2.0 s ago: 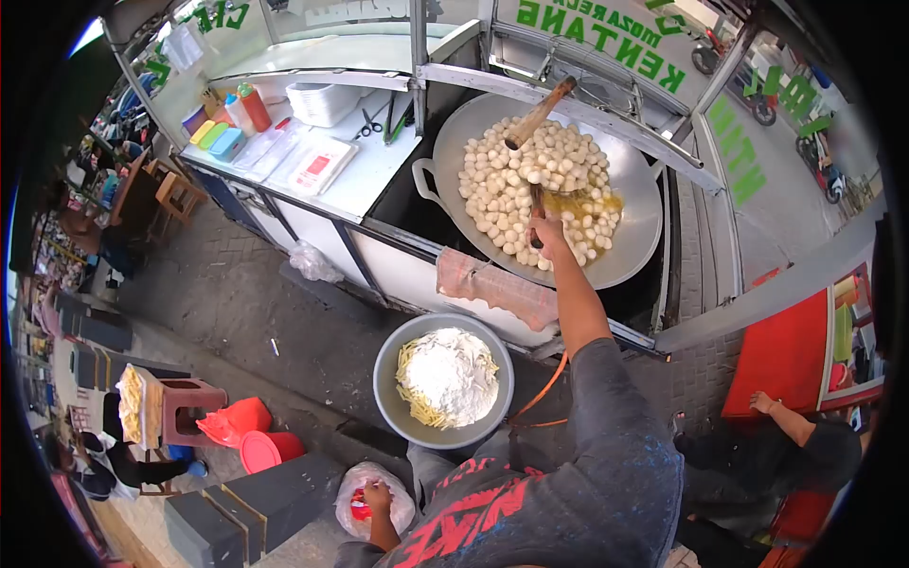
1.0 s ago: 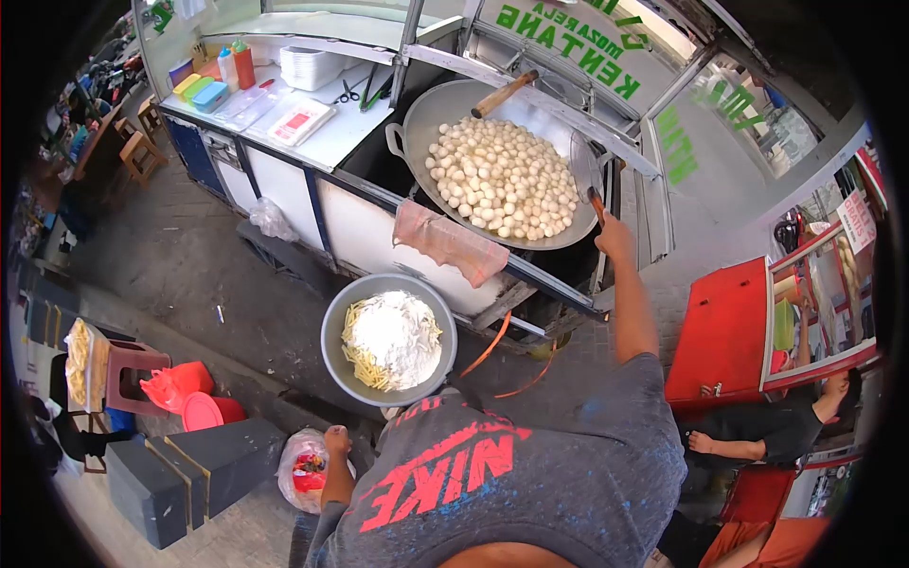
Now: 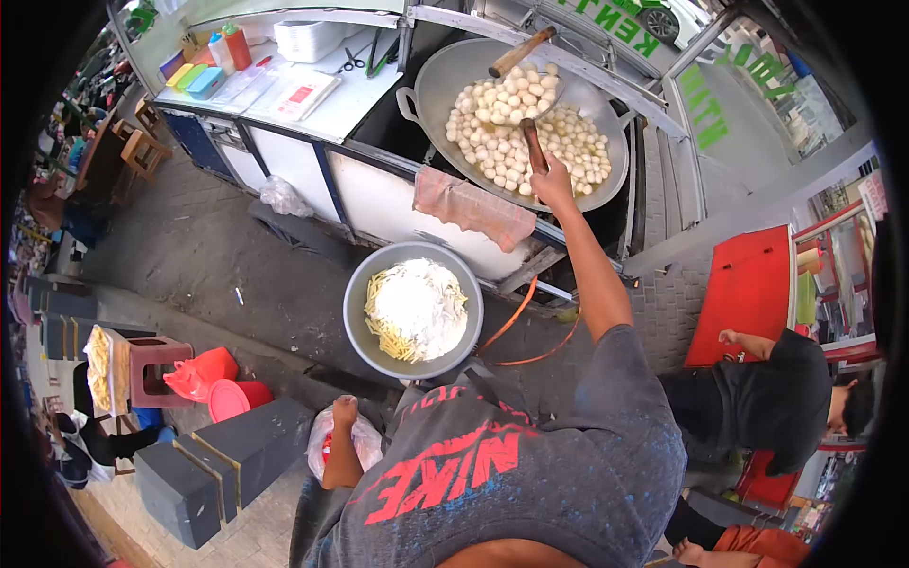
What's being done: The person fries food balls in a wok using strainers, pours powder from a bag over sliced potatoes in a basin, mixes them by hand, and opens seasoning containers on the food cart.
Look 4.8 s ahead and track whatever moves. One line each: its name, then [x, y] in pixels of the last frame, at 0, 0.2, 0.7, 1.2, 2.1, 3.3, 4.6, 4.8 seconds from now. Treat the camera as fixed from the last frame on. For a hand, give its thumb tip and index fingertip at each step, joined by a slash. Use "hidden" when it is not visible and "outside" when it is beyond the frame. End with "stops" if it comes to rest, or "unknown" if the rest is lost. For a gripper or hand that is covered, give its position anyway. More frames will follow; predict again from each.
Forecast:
wire strainer with dark wooden handle: [527, 124] [539, 149] [593, 155] [515, 118] [615, 151] [592, 152] [521, 130] [551, 147]
left hand: [352, 397]/[351, 397] [341, 384]/[341, 384] [385, 449]/[384, 453] [318, 378]/[320, 379] [367, 418]/[369, 422] [379, 362]/[378, 362] [364, 371]/[364, 371] [367, 390]/[369, 391]
right hand: [535, 176]/[537, 166] [567, 221]/[570, 186] [602, 198]/[605, 184] [519, 155]/[519, 144] [628, 204]/[630, 177] [609, 230]/[611, 197] [547, 198]/[549, 168] [590, 224]/[591, 191]

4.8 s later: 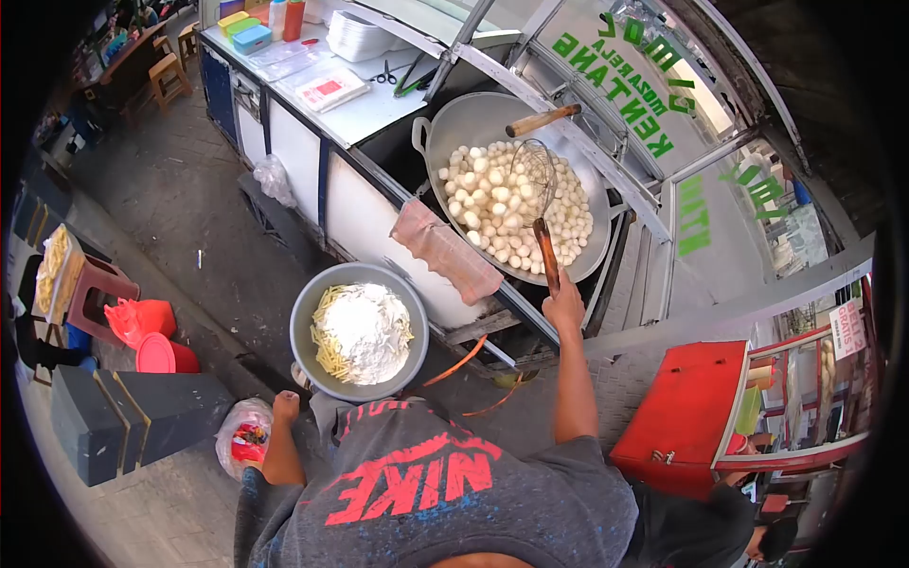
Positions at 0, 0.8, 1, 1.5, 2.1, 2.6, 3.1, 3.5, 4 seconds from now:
wire strainer with dark wooden handle: [538, 217] [499, 176] [504, 175] [546, 218] [529, 206] [512, 183] [565, 223] [557, 219] [508, 175]
left hand: [293, 394]/[294, 396] [286, 422]/[286, 423] [289, 400]/[290, 402] [301, 392]/[301, 393] [296, 434]/[298, 437] [291, 393]/[292, 395] [298, 396]/[297, 397] [296, 440]/[298, 442] [289, 403]/[291, 405]
right hand: [554, 298]/[563, 268] [489, 206]/[492, 201] [501, 229]/[505, 214] [561, 303]/[571, 268] [508, 237]/[518, 232] [510, 241]/[516, 221] [584, 301]/[589, 269] [544, 262]/[552, 251] [505, 224]/[508, 212]

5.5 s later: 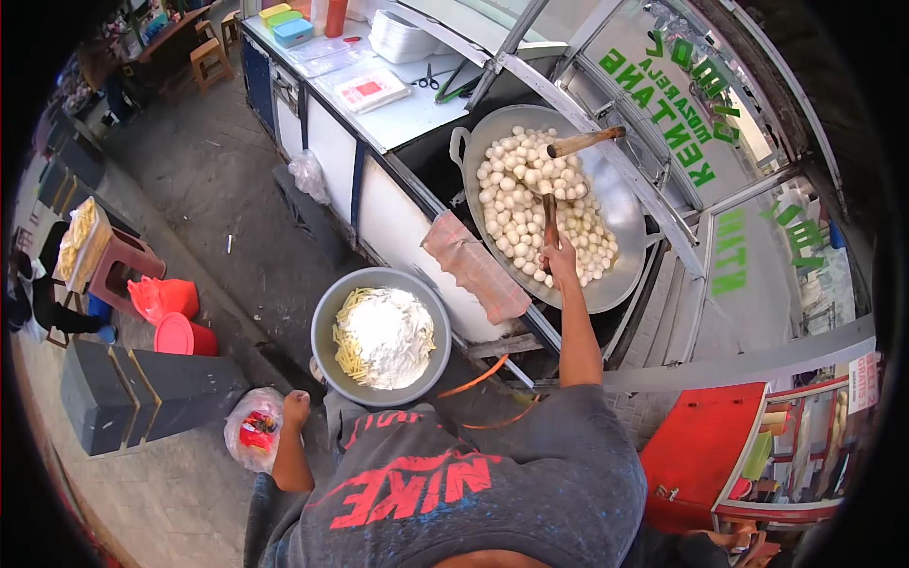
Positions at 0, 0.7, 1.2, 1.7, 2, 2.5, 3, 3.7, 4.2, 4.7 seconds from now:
wire strainer with dark wooden handle: [548, 195] [631, 261] [544, 203] [554, 219] [584, 261] [594, 249] [549, 196] [618, 262] [549, 223] [560, 211]
left hand: [305, 395]/[307, 394] [315, 395]/[316, 397] [310, 418]/[310, 420] [319, 387]/[318, 387] [321, 396]/[323, 399] [310, 433]/[312, 434] [309, 405]/[310, 407] [320, 399]/[320, 399] [306, 427]/[308, 429] [315, 400]/[315, 401]
right hand: [544, 249]/[548, 234] [631, 329]/[644, 298] [523, 230]/[526, 225] [543, 292]/[561, 265] [585, 350]/[600, 316] [572, 289]/[582, 282] [536, 248]/[539, 236] [617, 337]/[630, 308] [525, 242]/[529, 243] [551, 279]/[565, 254]

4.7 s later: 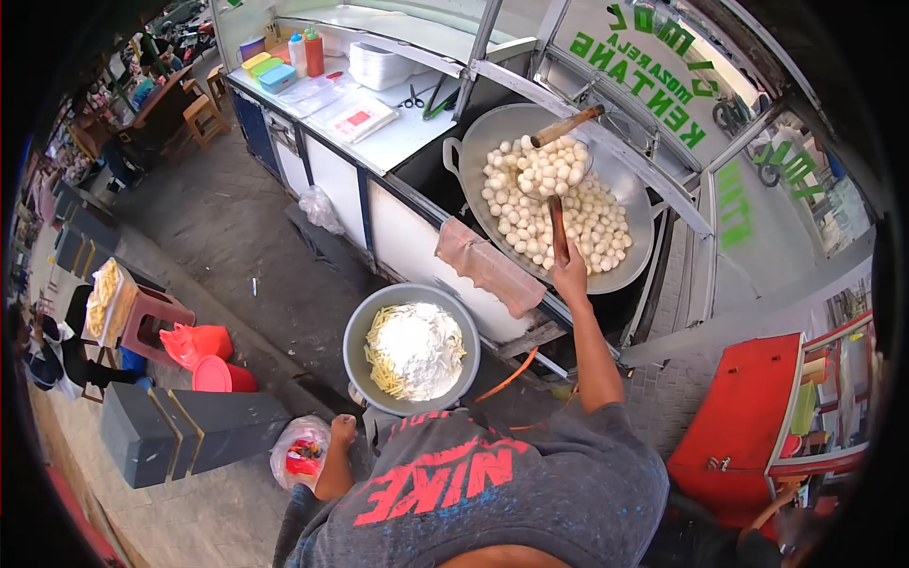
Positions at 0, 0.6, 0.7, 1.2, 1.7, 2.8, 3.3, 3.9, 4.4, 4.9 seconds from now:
wire strainer with dark wooden handle: [554, 196] [639, 230] [627, 233] [543, 189] [563, 236] [537, 180] [556, 224] [555, 241] stops
left hand: [353, 416]/[354, 418] [352, 427]/[354, 431] [350, 441]/[352, 445] [343, 438]/[345, 439] [361, 405]/[361, 406] [342, 426]/[344, 428] [353, 412]/[354, 413] [352, 411]/[352, 411] [316, 409]/[309, 406] [260, 320]/[256, 315]
right hand: [558, 263]/[568, 236] [647, 291]/[652, 262] [626, 289]/[634, 266] [533, 222]/[536, 217] [580, 322]/[590, 285] [533, 221]/[535, 213] [572, 313]/[578, 278] [489, 306]/[499, 280] [351, 388]/[344, 371] [282, 307]/[291, 306]

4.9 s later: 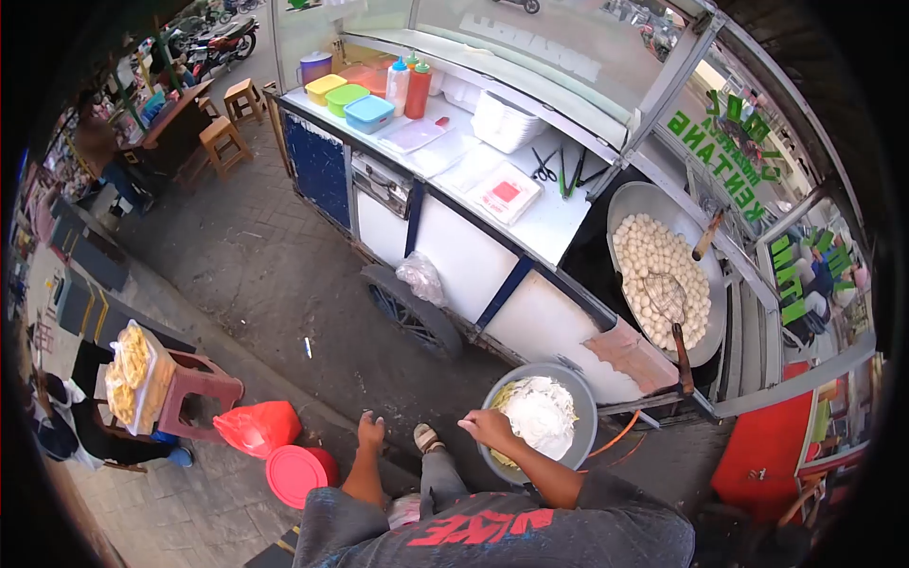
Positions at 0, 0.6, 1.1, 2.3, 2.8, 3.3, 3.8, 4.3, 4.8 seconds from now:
left hand: [380, 419]/[370, 411] [389, 332]/[425, 327] [411, 272]/[409, 254] [296, 203]/[295, 209] unknown
right hand: [464, 425]/[467, 420] [400, 368]/[395, 341] [427, 231]/[403, 233] outside unknown

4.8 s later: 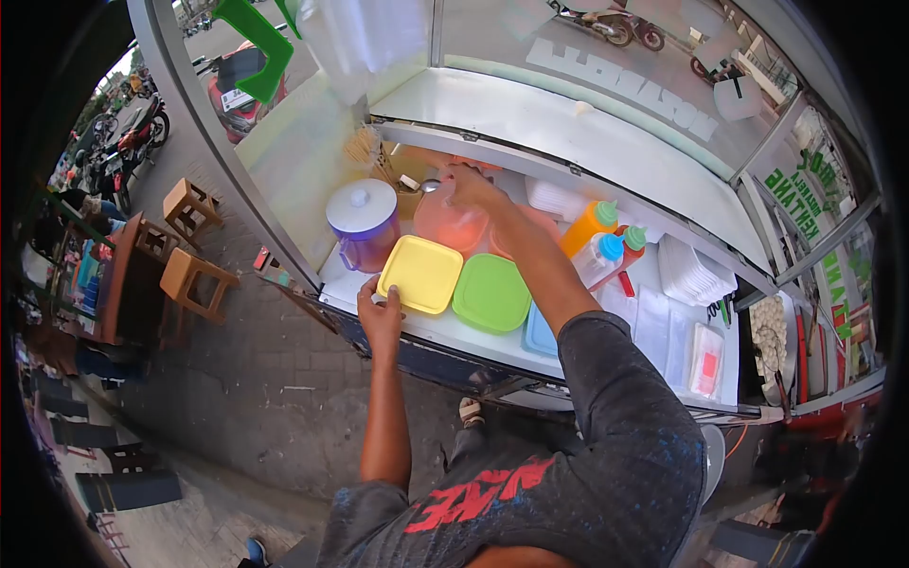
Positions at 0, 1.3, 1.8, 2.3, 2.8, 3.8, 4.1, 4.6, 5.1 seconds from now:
translucent pink container lid: [449, 214] [473, 163] [473, 163] [473, 163] [473, 163] [473, 163] [473, 163] hidden hidden
translucent orange-pink container lid: [535, 226] [519, 230] [500, 188] hidden hidden hidden hidden hidden hidden
yellow container lid: [420, 273] [420, 273] [420, 273] [415, 275] [411, 272] [501, 187] stops
green container lid: [493, 293] [493, 293] [493, 293] [493, 293] [493, 293] [499, 289] [497, 294] [488, 176] [488, 176]
left hand: [392, 287]/[380, 279] [471, 325]/[466, 326] [460, 317]/[457, 324] [400, 320]/[377, 303] [402, 311]/[378, 288] [452, 323]/[458, 310] [465, 316]/[463, 308] [424, 325]/[417, 316] [430, 271]/[428, 261]
right hand: [446, 205]/[445, 178] [516, 258]/[510, 238] [526, 218]/[519, 201] [441, 292]/[430, 256] [438, 311]/[434, 299] [460, 312]/[464, 305] [483, 287]/[482, 264] [458, 221]/[451, 218] [491, 215]/[487, 207]

